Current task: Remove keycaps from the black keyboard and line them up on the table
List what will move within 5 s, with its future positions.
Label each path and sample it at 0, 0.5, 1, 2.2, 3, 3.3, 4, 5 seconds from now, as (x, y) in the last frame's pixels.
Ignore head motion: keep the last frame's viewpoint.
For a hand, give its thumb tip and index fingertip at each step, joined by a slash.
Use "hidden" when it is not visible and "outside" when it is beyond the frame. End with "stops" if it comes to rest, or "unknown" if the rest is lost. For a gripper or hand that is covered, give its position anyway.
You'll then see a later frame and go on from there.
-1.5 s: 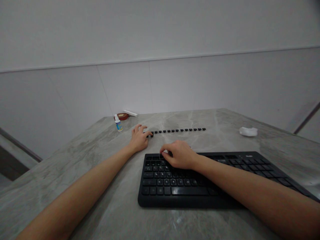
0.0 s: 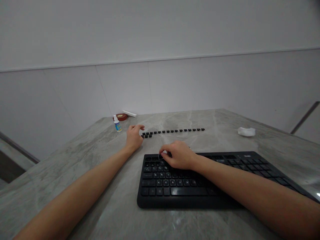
left hand: (138, 137)/(144, 128) (136, 137)/(143, 131) (140, 140)/(151, 133) (143, 139)/(152, 134) (145, 139)/(152, 137) (145, 139)/(153, 137) (143, 140)/(153, 132) (143, 140)/(152, 136)

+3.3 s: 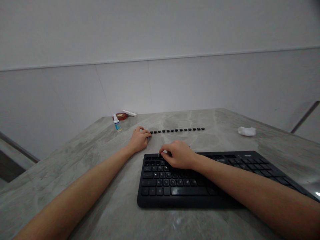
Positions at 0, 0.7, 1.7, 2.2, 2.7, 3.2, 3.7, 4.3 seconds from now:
left hand: (145, 138)/(153, 136) (143, 140)/(153, 131) (143, 140)/(152, 136) (140, 138)/(148, 130) (140, 139)/(149, 131) (138, 137)/(144, 130) (139, 136)/(143, 132) (140, 136)/(142, 136)

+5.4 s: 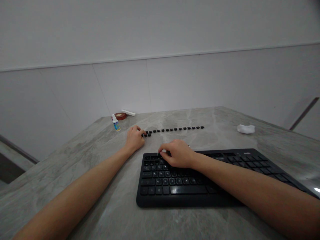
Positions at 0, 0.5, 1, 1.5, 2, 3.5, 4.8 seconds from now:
small keycap puller tool: (163, 151) (163, 151) (163, 152) (163, 151) (163, 151) (162, 160) (162, 159)
left hand: (140, 137)/(146, 134) (141, 137)/(150, 133) (142, 137)/(149, 134) (142, 136)/(149, 133) (153, 151)/(157, 151) (150, 164)/(158, 168) (158, 198)/(159, 170)
right hand: (163, 153)/(160, 153) (163, 153)/(159, 153) (163, 153)/(159, 154) (163, 153)/(160, 153) (162, 154)/(159, 153) (165, 160)/(161, 162) (165, 161)/(162, 163)

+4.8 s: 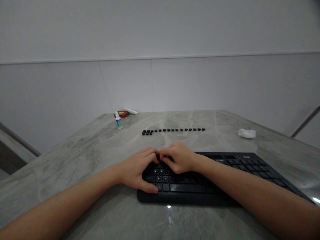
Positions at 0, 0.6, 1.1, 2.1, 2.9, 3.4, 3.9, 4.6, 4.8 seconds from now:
small keycap puller tool: (163, 158) (163, 157) (197, 127) (167, 160) (189, 147) (188, 147) (187, 146) (190, 148) (191, 149)
left hand: (158, 195)/(159, 168) (154, 195)/(157, 167) (152, 195)/(157, 168) (155, 172)/(156, 167) (153, 168)/(157, 167) (152, 167)/(161, 168) stops
right hand: (165, 160)/(162, 161) (168, 161)/(164, 163) (187, 124)/(179, 125) (166, 162)/(159, 158) (164, 162)/(162, 161) (164, 163)/(167, 165) (166, 164)/(164, 165) (164, 161)/(161, 161) (165, 161)/(161, 161)

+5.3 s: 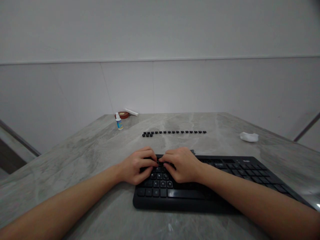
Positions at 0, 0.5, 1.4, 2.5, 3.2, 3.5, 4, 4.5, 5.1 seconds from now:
small keycap puller tool: (193, 152) (194, 154) (195, 154) (196, 155) stops
right hand: (167, 166)/(161, 163) (166, 165)/(161, 164) (165, 164)/(165, 164) (163, 160)/(170, 164) stops

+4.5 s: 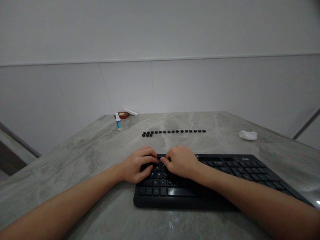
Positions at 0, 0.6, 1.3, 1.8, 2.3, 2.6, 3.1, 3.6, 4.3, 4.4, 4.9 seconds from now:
small keycap puller tool: (197, 156) (195, 156) (194, 153) (198, 158) (196, 157) (196, 157) (198, 158) (166, 153) (168, 159) (168, 158) (168, 155)
left hand: (151, 168)/(161, 165) (151, 168)/(161, 166) (151, 167)/(161, 166) (151, 168)/(160, 166) (151, 168)/(160, 166) (151, 168)/(164, 163) (151, 167)/(163, 164) (151, 168)/(163, 164) (154, 169)/(166, 167) (153, 169)/(167, 167) (153, 169)/(170, 165)
right hand: (162, 158)/(169, 163) (162, 158)/(168, 163) (162, 158)/(169, 162) (163, 158)/(169, 162) (163, 157)/(170, 164) (163, 156)/(170, 162) (165, 156)/(170, 160) (165, 154)/(162, 155) (165, 157)/(161, 160) (164, 158)/(161, 161) (165, 154)/(162, 157)

